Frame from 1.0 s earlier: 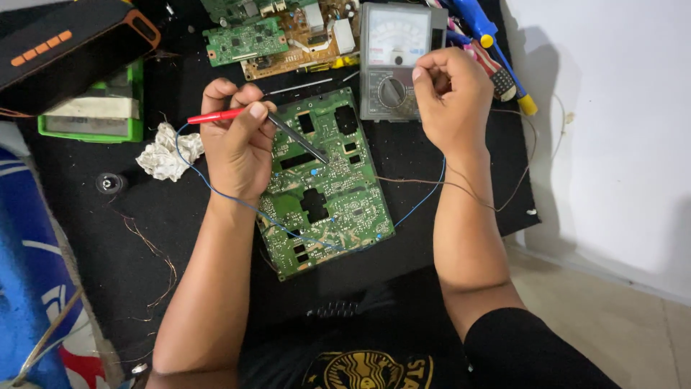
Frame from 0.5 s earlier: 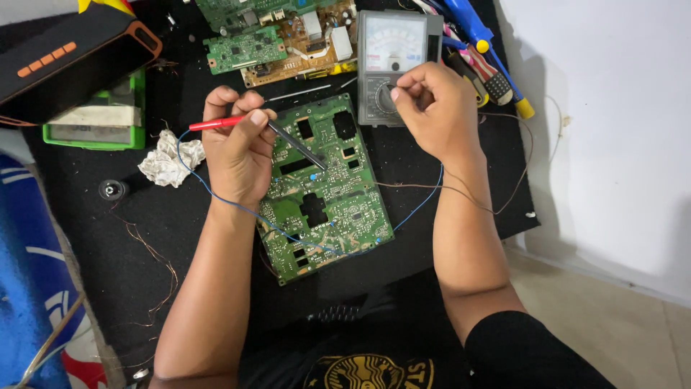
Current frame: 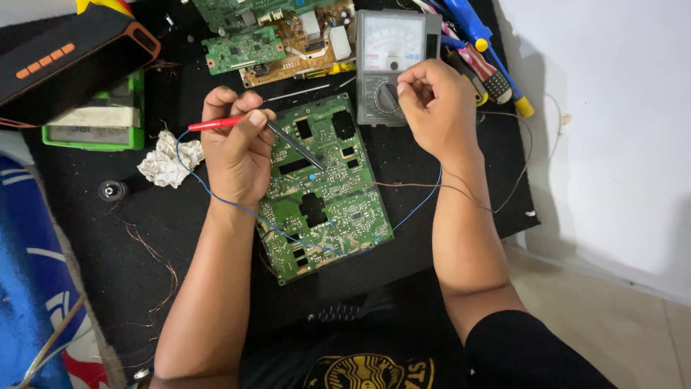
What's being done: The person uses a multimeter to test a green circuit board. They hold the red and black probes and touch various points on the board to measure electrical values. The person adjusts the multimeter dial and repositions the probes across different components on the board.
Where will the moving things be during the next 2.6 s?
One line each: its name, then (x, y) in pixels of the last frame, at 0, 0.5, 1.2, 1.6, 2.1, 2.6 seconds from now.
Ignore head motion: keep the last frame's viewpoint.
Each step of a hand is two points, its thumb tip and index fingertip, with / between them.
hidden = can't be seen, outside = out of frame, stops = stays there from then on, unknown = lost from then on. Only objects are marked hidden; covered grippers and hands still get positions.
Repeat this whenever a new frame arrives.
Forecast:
right hand: (406, 86)/(402, 90) (391, 100)/(392, 93) (390, 98)/(392, 90) (389, 99)/(393, 93) (388, 100)/(385, 94) (399, 86)/(399, 85)

